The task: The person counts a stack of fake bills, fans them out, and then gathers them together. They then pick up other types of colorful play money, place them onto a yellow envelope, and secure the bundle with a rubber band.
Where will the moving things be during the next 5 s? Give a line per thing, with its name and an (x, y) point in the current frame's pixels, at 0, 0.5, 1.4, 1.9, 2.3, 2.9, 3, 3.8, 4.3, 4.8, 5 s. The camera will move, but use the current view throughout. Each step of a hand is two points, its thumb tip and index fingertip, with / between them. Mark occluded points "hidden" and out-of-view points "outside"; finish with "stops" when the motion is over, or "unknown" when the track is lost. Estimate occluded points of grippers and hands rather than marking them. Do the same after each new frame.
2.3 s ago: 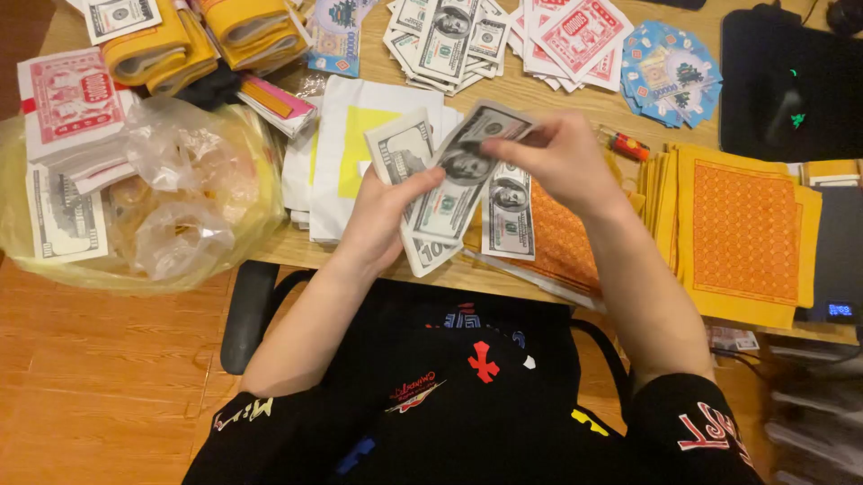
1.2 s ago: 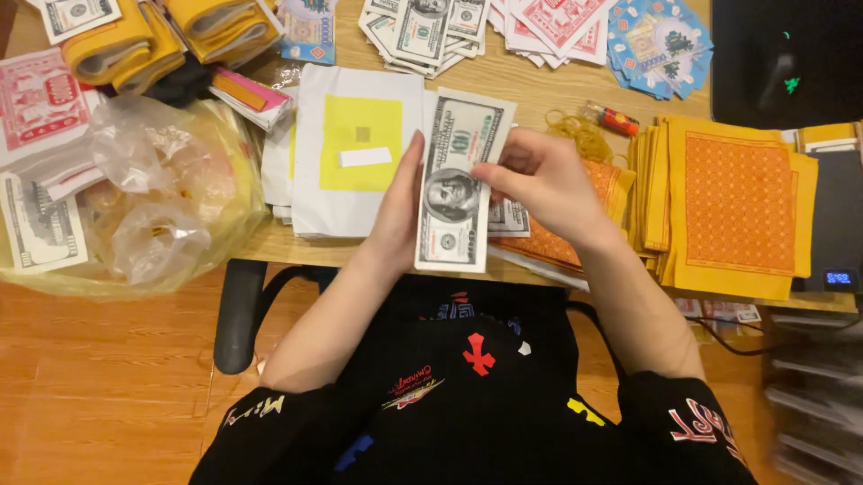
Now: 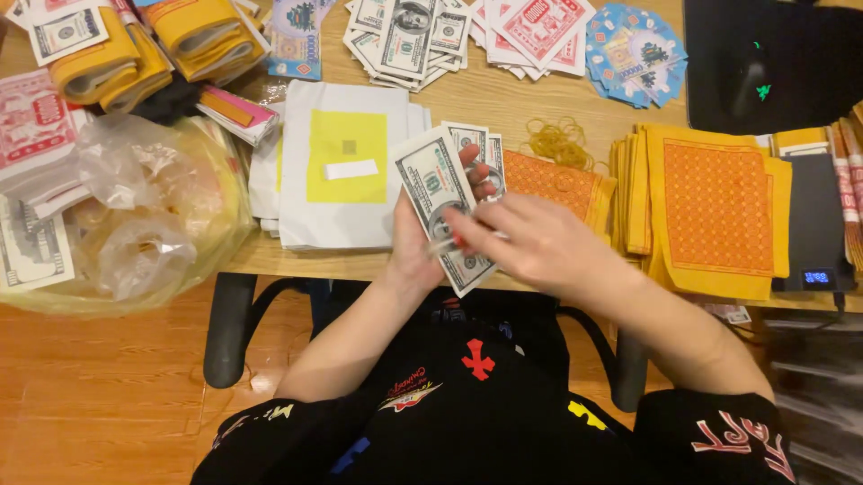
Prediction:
thick stack of fake $100 bills: (444, 209) (439, 239) (443, 223) (421, 232) (422, 231) (448, 216) (449, 232) (457, 240) (452, 233) (443, 219) (442, 216)
red lighter: (450, 242) (422, 265) (444, 253) (444, 273) (426, 251) (454, 228) (461, 238) hidden hidden hidden hidden
left hand: (414, 168)/(470, 150) (409, 187)/(477, 165) (401, 195)/(457, 173) (401, 191)/(450, 157) (364, 205)/(416, 131) (400, 198)/(475, 181) (413, 199)/(477, 180) (456, 216)/(480, 170) (473, 220)/(504, 174) (457, 170)/(495, 129) (405, 192)/(435, 161)
right hand: (464, 244)/(454, 215) (446, 261)/(432, 238) (462, 246)/(451, 232) (446, 273)/(428, 258) (430, 265)/(434, 239) (454, 245)/(458, 227) (468, 254)/(469, 232) (470, 266)/(460, 254) (462, 260)/(451, 244) (458, 245)/(451, 231) (452, 265)/(440, 252)

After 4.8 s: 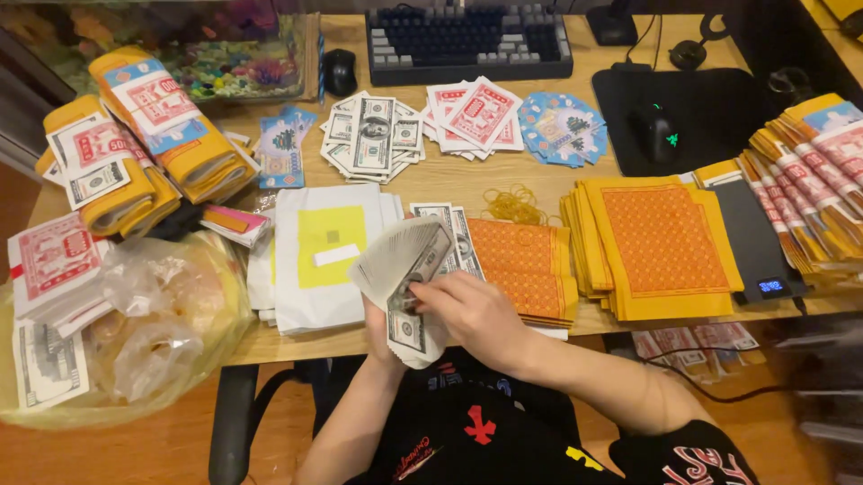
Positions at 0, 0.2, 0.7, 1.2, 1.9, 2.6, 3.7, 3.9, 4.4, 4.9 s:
left hand: (415, 241)/(443, 204) (379, 266)/(404, 237) (361, 285)/(391, 252) (340, 302)/(377, 266) (338, 297)/(385, 264) (368, 256)/(430, 210) (363, 293)/(383, 209) (350, 236)/(454, 233) (354, 268)/(384, 199) (353, 269)/(377, 198)
right hand: (423, 303)/(416, 292) (419, 321)/(408, 311) (411, 303)/(403, 293) (407, 303)/(405, 290) (442, 299)/(435, 291) (431, 305)/(427, 297) (425, 309)/(429, 301) (418, 308)/(420, 306) (411, 327)/(411, 307) (404, 324)/(404, 312)

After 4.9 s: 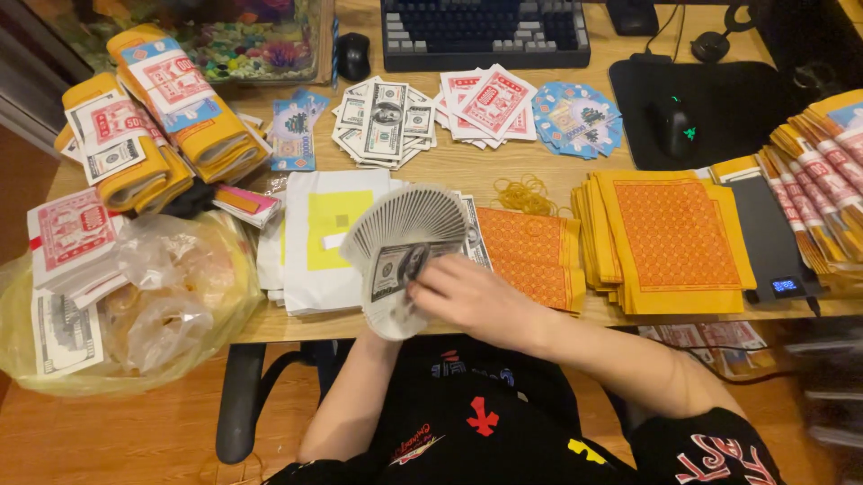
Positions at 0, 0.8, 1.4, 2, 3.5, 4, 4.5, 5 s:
thick stack of fake $100 bills: (406, 259) (426, 254) (413, 250) (434, 262) (403, 246) (419, 249) (401, 245) (428, 252)
left hand: (365, 248)/(389, 179) (379, 255)/(394, 187) (369, 239)/(404, 181) (387, 280)/(401, 188) (380, 263)/(402, 181) (372, 242)/(406, 167) (380, 229)/(424, 213) (405, 234)/(421, 194)
right hand: (414, 305)/(414, 294) (432, 280)/(437, 270) (424, 285)/(431, 275) (443, 284)/(436, 270) (425, 282)/(406, 270) (432, 269)/(426, 259) (421, 265)/(415, 253) (440, 266)/(443, 255)

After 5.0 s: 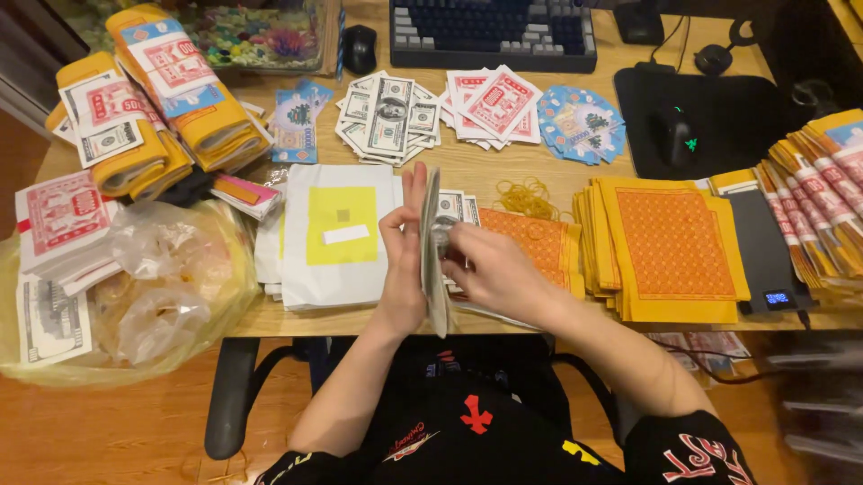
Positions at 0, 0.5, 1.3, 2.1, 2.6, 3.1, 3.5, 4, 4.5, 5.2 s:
thick stack of fake $100 bills: (433, 251) (439, 243) (374, 175) (430, 200) (378, 188) (417, 208) (414, 205) (365, 190) (307, 180) (375, 193)
red lighter: hidden (463, 261) (538, 174) hidden hidden hidden (552, 165) stops
left hand: (413, 231)/(429, 192) (422, 219)/(423, 195) (375, 202)/(358, 191) (432, 232)/(411, 211) (379, 227)/(349, 199) (413, 241)/(398, 218) (412, 234)/(392, 211) (369, 226)/(347, 201) (320, 213)/(286, 190) (382, 223)/(357, 206)
right hand: (443, 265)/(446, 254) (431, 263)/(434, 239) (536, 188)/(541, 176) (505, 183)/(507, 137) (509, 166)/(502, 135) (488, 185)/(486, 147) (472, 207)/(490, 173) (562, 121)/(570, 104) (519, 192)/(517, 159) (490, 222)/(479, 207)

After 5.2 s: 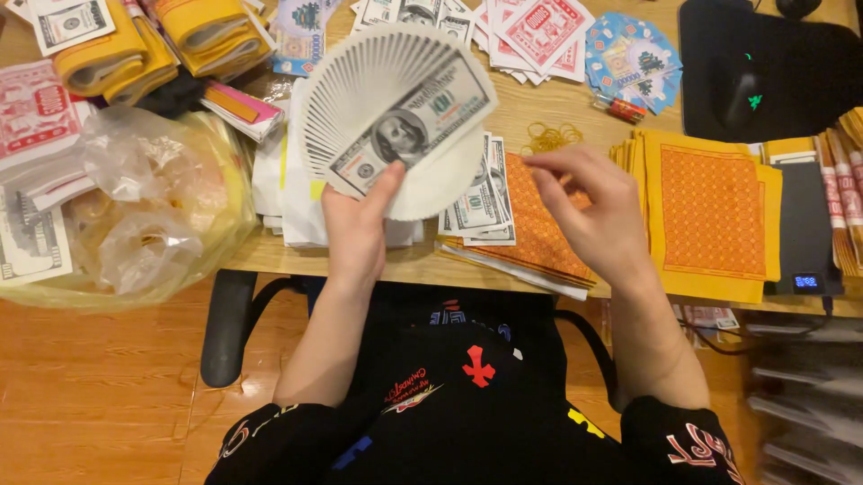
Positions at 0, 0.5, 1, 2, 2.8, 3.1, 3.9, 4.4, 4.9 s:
thick stack of fake $100 bills: (398, 124) (450, 158) (456, 161) (433, 152) (361, 158) stops
small pile of fake $100 bills: (480, 199) (480, 199) (480, 199) (480, 199) (480, 199) (480, 199) (480, 199) (480, 199) (464, 167)
thin bunch of fake $100 bills: hidden hidden hidden (449, 154) (402, 170) (420, 139) (495, 137) (442, 16) (421, 28)
left hand: (404, 161)/(375, 138) (441, 193)/(433, 174) (446, 195)/(438, 177) (430, 186)/(420, 167) (402, 216)/(391, 113) (444, 184)/(472, 167) (450, 160)/(456, 157) (366, 8)/outside (495, 230)/(477, 235)
right hand: (532, 173)/(522, 154) (522, 128)/(534, 77) (513, 129)/(525, 74) (490, 113)/(501, 73) (430, 156)/(414, 97) (523, 92)/(503, 34) (549, 131)/(543, 125) (494, 42)/(516, 54) (461, 124)/(459, 112)

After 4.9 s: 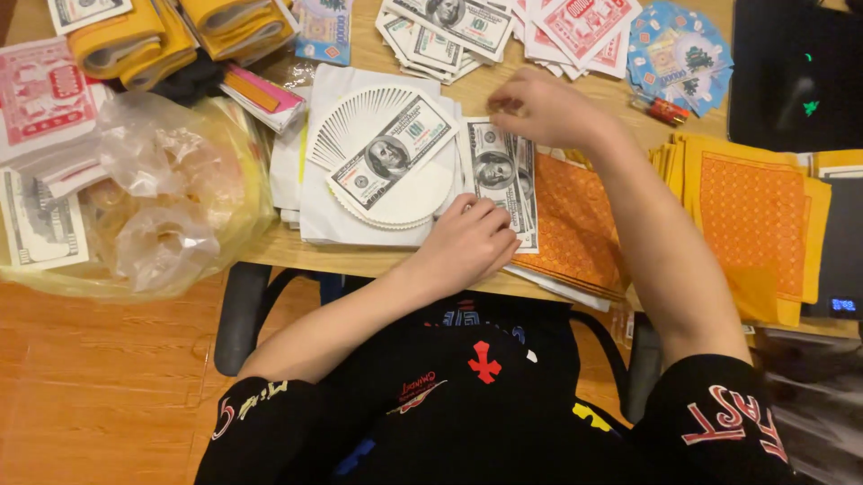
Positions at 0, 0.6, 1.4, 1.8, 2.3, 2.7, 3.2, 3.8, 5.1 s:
small pile of fake $100 bills: (499, 181) (506, 183) (535, 215) (550, 183) (547, 210) (494, 175) (496, 233) (480, 14) (442, 13)
left hand: (520, 237)/(500, 240) (514, 246)/(505, 243) (536, 224)/(541, 175) (542, 203)/(574, 185) (542, 237)/(574, 185) (501, 166)/(519, 137) (511, 235)/(531, 191) (420, 188)/(404, 191) (410, 189)/(403, 197)
right hand: (491, 120)/(489, 106) (520, 114)/(527, 124) (533, 180)/(511, 125) (570, 131)/(574, 50) (591, 137)/(547, 110) (509, 261)/(504, 159) (522, 218)/(513, 158) (536, 3)/outside (445, 84)/(412, 87)

